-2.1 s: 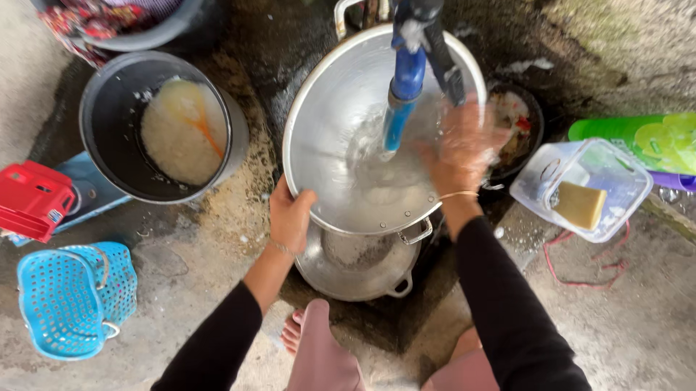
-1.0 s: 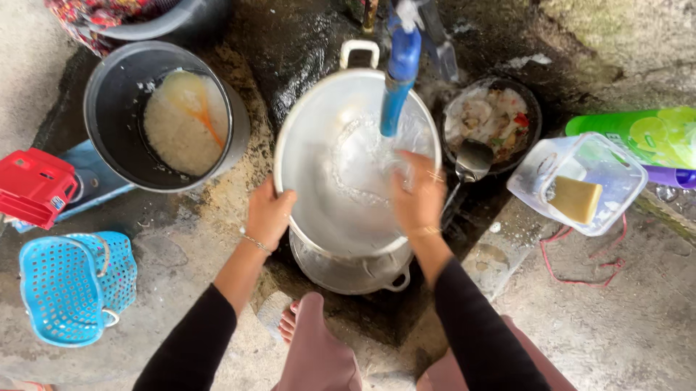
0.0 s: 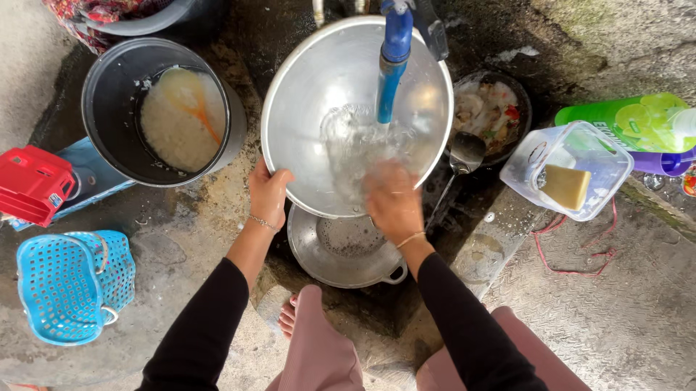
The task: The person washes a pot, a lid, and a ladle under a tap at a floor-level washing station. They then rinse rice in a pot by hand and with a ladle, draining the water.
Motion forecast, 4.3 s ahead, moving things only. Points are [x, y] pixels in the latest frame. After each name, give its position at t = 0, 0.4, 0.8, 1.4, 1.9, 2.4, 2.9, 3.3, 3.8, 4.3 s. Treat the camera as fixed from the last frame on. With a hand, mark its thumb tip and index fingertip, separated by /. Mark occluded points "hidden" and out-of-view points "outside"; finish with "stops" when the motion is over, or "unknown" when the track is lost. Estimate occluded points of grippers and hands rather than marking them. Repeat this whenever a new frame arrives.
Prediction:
large shiny aluminium wok: [357, 119] [402, 163] [434, 185] [445, 180] [336, 149] [359, 112] [340, 89] [355, 115] [400, 124] [399, 156]
left hand: [289, 177]/[287, 158] [326, 155]/[340, 130] [407, 142]/[426, 135] [400, 151]/[439, 153] [322, 160]/[337, 141] [341, 104]/[365, 85] [272, 113]/[272, 112] [283, 149]/[286, 156] [320, 138]/[318, 138] [341, 143]/[354, 120]
right hand: [377, 193]/[380, 174] [432, 207]/[415, 201] [414, 224]/[392, 214] [416, 210]/[395, 195] [412, 205]/[391, 197] [379, 157]/[367, 154] [363, 111]/[356, 108] [398, 143]/[424, 104] [475, 143]/[501, 108] [392, 199]/[396, 201]

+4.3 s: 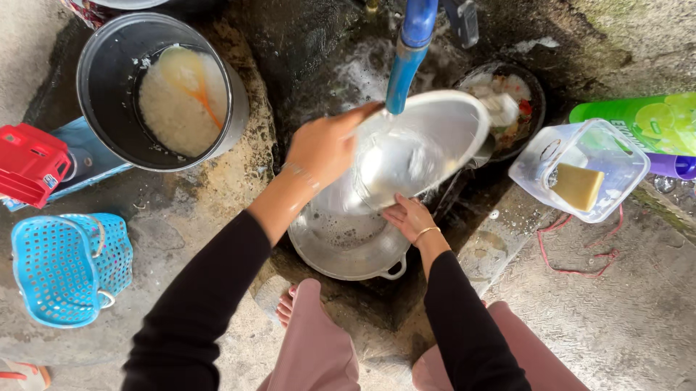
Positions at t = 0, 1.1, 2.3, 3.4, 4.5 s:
large shiny aluminium wok: [408, 150] [347, 145] [628, 137] outside outside
left hand: [350, 135]/[363, 112] [280, 145]/[279, 139] [461, 187]/[455, 182] [682, 255]/[671, 250] [503, 111]/[496, 120]
right hand: [398, 194]/[402, 196] [403, 169]/[408, 164] outside outside outside

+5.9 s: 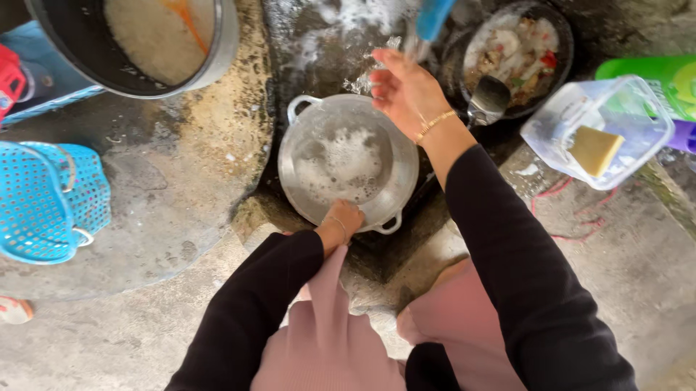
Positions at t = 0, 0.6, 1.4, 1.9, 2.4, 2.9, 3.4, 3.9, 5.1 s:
cast metal wok with burnt underside: [348, 163] [358, 157] [398, 96] [435, 79] [380, 108] [395, 135] [370, 128] [392, 46] [382, 109]
left hand: [349, 234]/[353, 217] [335, 232]/[336, 228] [449, 66]/[438, 84] [424, 25]/[424, 44] [311, 68]/[319, 69] [352, 89]/[359, 93] [287, 85]/[296, 89] [276, 33]/[289, 26] [315, 133]/[305, 109]
right hand: [389, 55]/[377, 58] [387, 65]/[376, 57] [501, 40]/[505, 7] [631, 80]/[648, 51] [568, 80]/[566, 59] [536, 36]/[512, 27] [513, 112]/[485, 113] [474, 126]/[445, 126] [468, 109]/[478, 80]

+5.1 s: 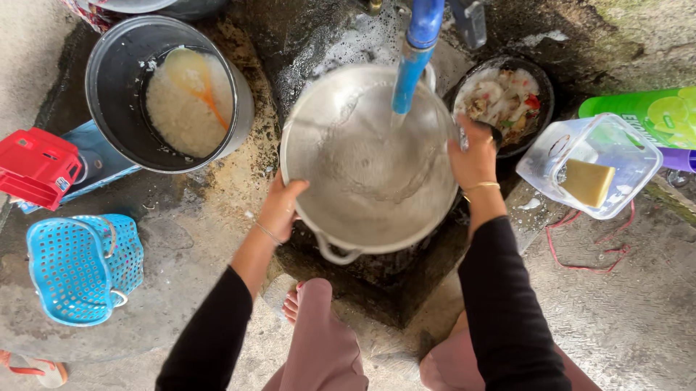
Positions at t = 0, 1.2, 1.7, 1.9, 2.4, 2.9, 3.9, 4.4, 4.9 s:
cast metal wok with burnt underside: [370, 159] [356, 117] [394, 107] [417, 133] [367, 169] [368, 142] [380, 160] [402, 150] [389, 165]
left hand: [311, 183]/[302, 165] [298, 184]/[283, 148] [322, 137]/[307, 142] [342, 149]/[346, 154] [309, 200]/[308, 190] [305, 189]/[304, 175] [326, 205]/[314, 200] [331, 155]/[328, 166] [333, 157]/[329, 159]
right hand: [442, 151]/[447, 126] [409, 143]/[441, 114] [467, 140]/[492, 111] [492, 137]/[513, 101] [412, 156]/[417, 140] [336, 199]/[328, 171] [446, 173]/[448, 176] [444, 191]/[434, 195] [414, 210]/[406, 209]

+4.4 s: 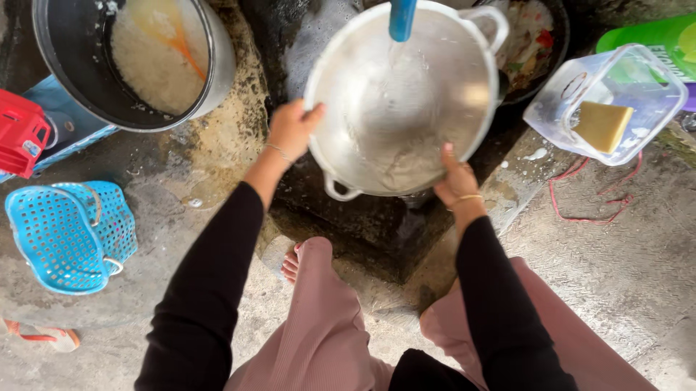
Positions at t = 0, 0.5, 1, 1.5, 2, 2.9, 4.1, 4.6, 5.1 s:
cast metal wok with burnt underside: [400, 98] [387, 116] [451, 100] [330, 100] [361, 121] [346, 120] [539, 13] [634, 48] outside
left hand: [322, 107]/[319, 120] [324, 109]/[320, 112] [412, 49]/[435, 32] [253, 123]/[250, 100] [285, 145]/[285, 150] [273, 168]/[276, 174] [354, 101]/[356, 96] [405, 93]/[402, 85] [613, 175]/[595, 179]
right hand: [447, 142]/[435, 147] [414, 164]/[406, 163] [420, 150]/[412, 147] [385, 132]/[375, 127] [431, 8]/[420, 1] [450, 93]/[443, 103] [624, 37]/[639, 26] outside [632, 330]/[624, 326]

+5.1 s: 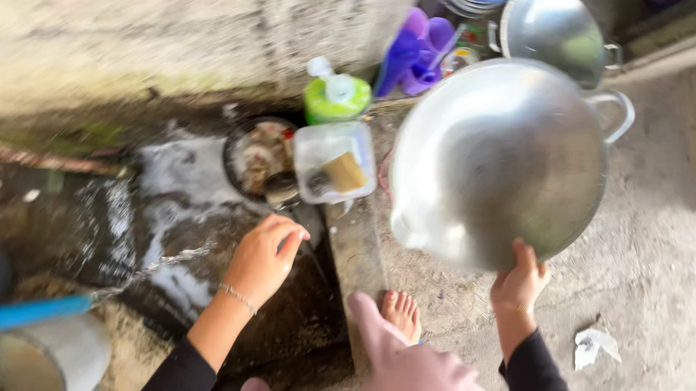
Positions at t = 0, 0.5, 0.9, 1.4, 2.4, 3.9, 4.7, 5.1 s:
cast metal wok with burnt underside: [500, 165] [592, 50] [582, 42] [573, 42] hidden hidden hidden hidden
metal spatula ladle: [283, 191] [283, 191] [283, 191] [283, 191] [252, 214] hidden [142, 277] [148, 260]
left hand: [298, 231]/[302, 235] [373, 192]/[377, 184] [380, 194]/[383, 186] [292, 212]/[300, 213] [157, 255]/[155, 253] [206, 290]/[208, 295] [170, 287]/[183, 281] [190, 287]/[203, 278]
right hand: [522, 241]/[522, 239] [585, 88]/[569, 82] [587, 73]/[564, 86] [571, 82]/[562, 100] [265, 236]/[269, 235] [93, 328]/[72, 302] [187, 298]/[186, 289] [157, 295]/[172, 283]

